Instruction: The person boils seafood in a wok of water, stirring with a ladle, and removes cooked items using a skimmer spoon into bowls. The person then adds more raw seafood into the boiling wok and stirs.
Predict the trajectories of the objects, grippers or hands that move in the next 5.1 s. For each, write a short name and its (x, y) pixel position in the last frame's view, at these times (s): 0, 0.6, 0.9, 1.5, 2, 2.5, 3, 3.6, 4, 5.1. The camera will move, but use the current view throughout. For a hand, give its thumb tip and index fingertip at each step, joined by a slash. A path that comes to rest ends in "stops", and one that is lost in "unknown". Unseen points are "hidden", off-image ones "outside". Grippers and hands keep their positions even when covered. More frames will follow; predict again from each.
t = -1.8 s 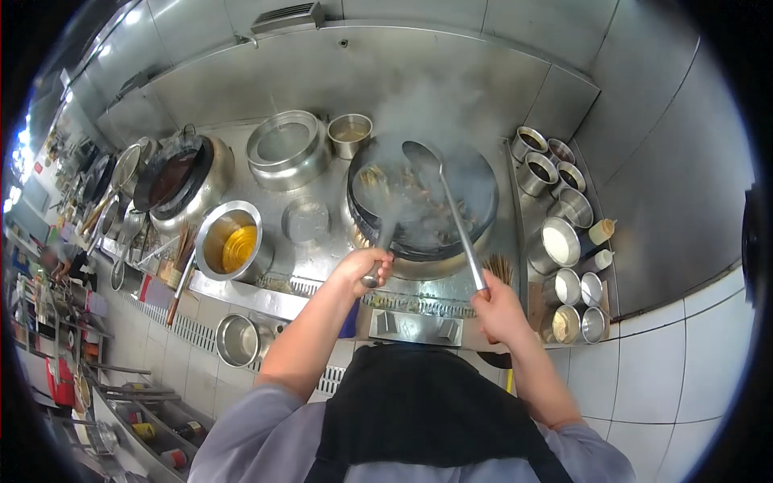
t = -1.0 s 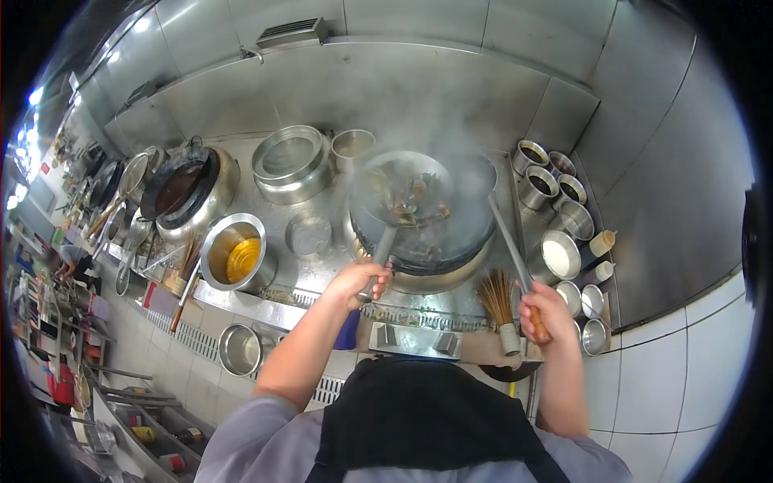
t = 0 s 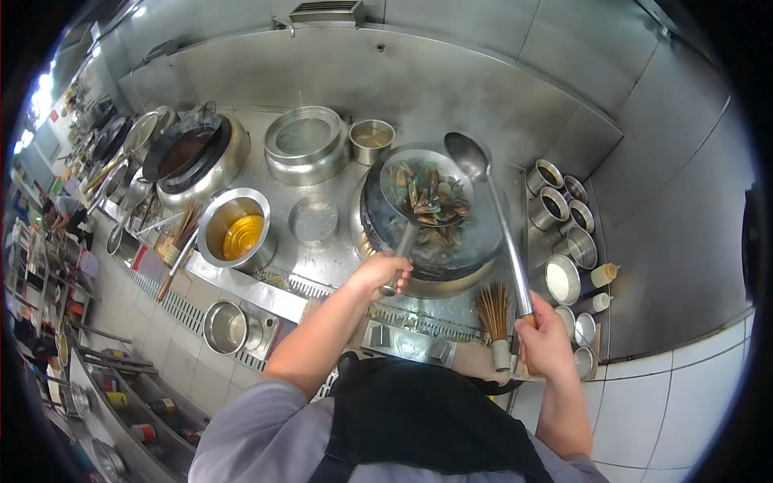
perforated steel skimmer: (422, 203) (433, 172) (435, 172) (215, 350) outside hidden hidden hidden outside (397, 186)
long steel ladle with wooden grip: (499, 211) (518, 233) (488, 241) (335, 390) outside outside outside outside (199, 441) (511, 242)
left hand: (409, 266)/(410, 262) (431, 247)/(429, 253) (458, 254)/(452, 262) (317, 463)/(312, 461) outside outside outside outside outside (359, 241)/(350, 236)
right hand: (520, 324)/(519, 293) (535, 287)/(525, 277) (539, 278)/(512, 276) (426, 375)/(387, 391) outside outside outside outside (308, 472)/(300, 468) (532, 302)/(531, 299)

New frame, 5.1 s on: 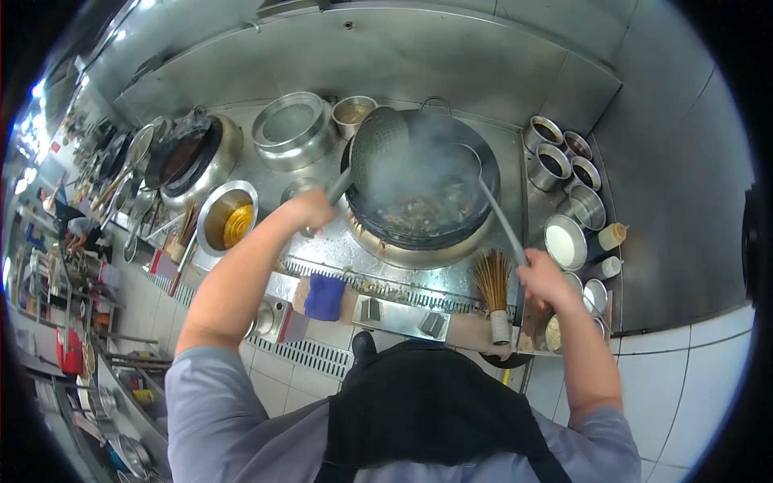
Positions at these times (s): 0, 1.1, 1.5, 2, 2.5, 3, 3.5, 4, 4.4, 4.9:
perforated steel skimmer: (373, 157) (388, 168) (361, 161) (298, 194) (302, 200) (302, 200) (302, 200) (302, 200) (286, 194) (265, 188)
long steel ladle with wooden grip: (492, 203) (473, 168) (460, 186) (473, 212) (487, 218) (503, 218) (373, 146) (282, 129) (268, 140) (290, 116)
left hand: (329, 216)/(323, 212) (342, 234)/(354, 228) (317, 232)/(330, 226) (281, 249)/(287, 244) (360, 277)/(365, 273) (412, 292)/(414, 289) (299, 212)/(291, 202) (269, 256)/(265, 250) (283, 251)/(286, 256) (266, 268)/(279, 271)
right hand: (521, 267)/(520, 265) (484, 260)/(495, 241) (482, 273)/(478, 259) (491, 297)/(486, 287) (506, 308)/(503, 290) (527, 321)/(523, 299) (423, 213)/(417, 203) (296, 153)/(299, 154) (290, 148)/(288, 153) (315, 146)/(318, 148)

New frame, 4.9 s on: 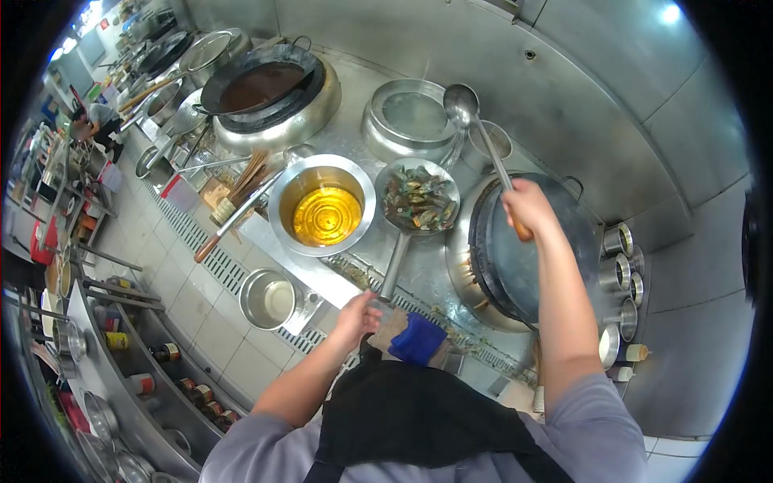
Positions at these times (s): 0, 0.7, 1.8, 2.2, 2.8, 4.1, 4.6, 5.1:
perforated steel skimmer: (415, 209) (415, 209) (428, 215) (458, 197) (508, 195) outside hidden hidden
long steel ladle with wooden grip: (486, 142) (457, 160) (551, 196) (541, 211) (554, 240) outside outside outside
left hand: (365, 292)/(375, 296) (358, 296)/(364, 296) (408, 273)/(404, 269) (414, 270)/(413, 261) (454, 262)/(452, 256) outside outside outside
right hand: (502, 197)/(503, 201) (488, 190)/(474, 191) (538, 311)/(543, 284) (543, 292)/(539, 272) (538, 309)/(538, 302) outside outside outside

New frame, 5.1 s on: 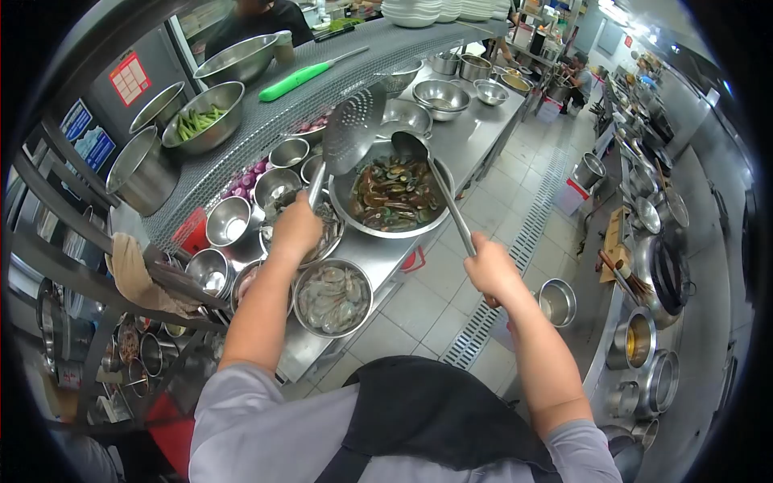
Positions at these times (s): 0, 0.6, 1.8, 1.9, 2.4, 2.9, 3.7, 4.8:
perforated steel skimmer: (347, 138) (393, 142) (648, 465) (642, 468) (627, 471) (626, 476) (627, 468) (624, 475)
long steel ladle with wooden grip: (443, 191) (500, 186) outside outside outside outside outside outside
left hand: (313, 219)/(304, 202) (375, 223)/(368, 220) (642, 437)/(645, 434) (642, 435)/(644, 433) (624, 439)/(624, 436) (623, 448)/(625, 442) (630, 437)/(629, 435) (616, 451)/(616, 447)
right hand: (473, 258)/(472, 244) (524, 308)/(530, 272) outside outside outside outside outside outside

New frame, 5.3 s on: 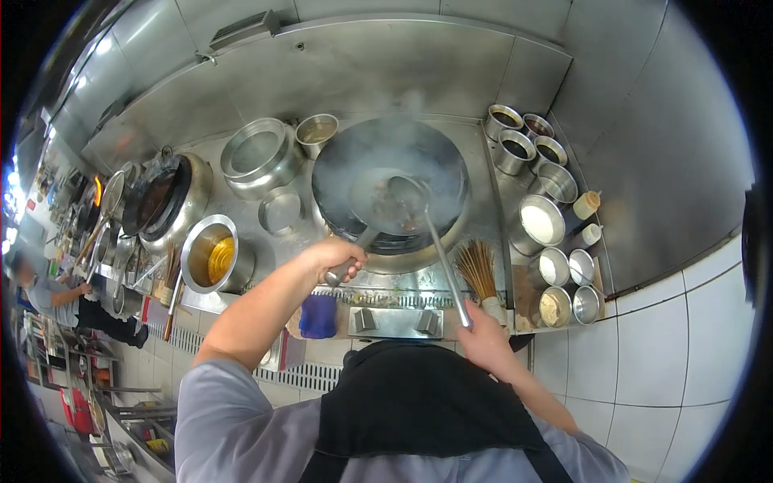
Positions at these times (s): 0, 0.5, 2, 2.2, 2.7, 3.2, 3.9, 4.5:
perforated steel skimmer: (380, 211) (363, 199) (370, 146) (371, 131) (358, 169) (273, 205) (279, 221) (279, 221)
long steel ladle with wooden grip: (435, 239) (455, 186) (463, 141) (475, 113) (482, 175) (473, 192) (419, 195) hidden
left hand: (365, 256)/(361, 258) (347, 243)/(343, 244) (343, 216)/(350, 210) (343, 194)/(348, 195) (341, 233)/(350, 230) (269, 252)/(271, 252) (259, 305)/(261, 312) outside
right hand: (462, 324)/(466, 296) (480, 258)/(485, 233) (492, 213)/(482, 198) (509, 200)/(495, 181) (506, 242)/(497, 228) (497, 259)/(490, 246) (460, 250)/(452, 230) (429, 262)/(413, 240)

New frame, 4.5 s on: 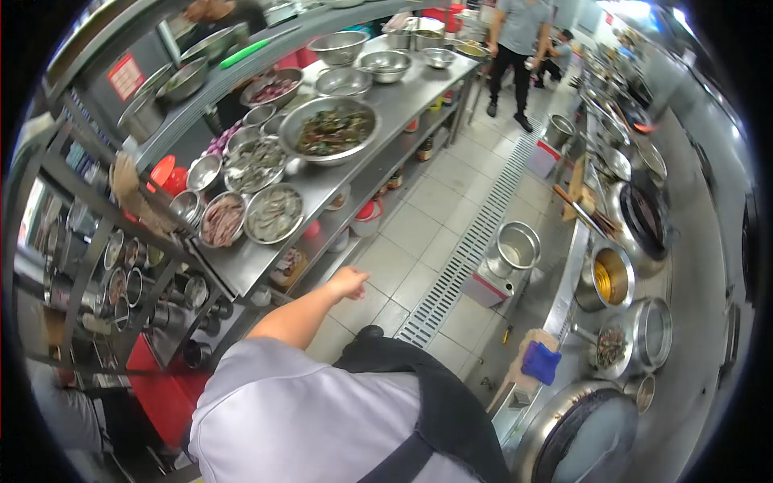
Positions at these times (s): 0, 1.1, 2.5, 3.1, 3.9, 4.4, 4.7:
long steel ladle with wooden grip: hidden (380, 252) (360, 247) (336, 258) (325, 268) (317, 248) (343, 245)
steel colander of raw crab pieces: (256, 163) (256, 163) (256, 163) (254, 164) (222, 146) (210, 151) (221, 146)
left hand: (370, 272)/(365, 277) (230, 178)/(230, 180) (219, 181)/(220, 183) (232, 175)/(234, 174) (203, 167)/(206, 167) (191, 178)/(192, 176) (201, 181)/(199, 180)
right hand: (558, 478)/(574, 470) (395, 349)/(395, 334) (395, 327)/(388, 317) (367, 321)/(365, 317) (369, 321)/(366, 323) (366, 304)/(356, 302) (385, 320)/(375, 313)

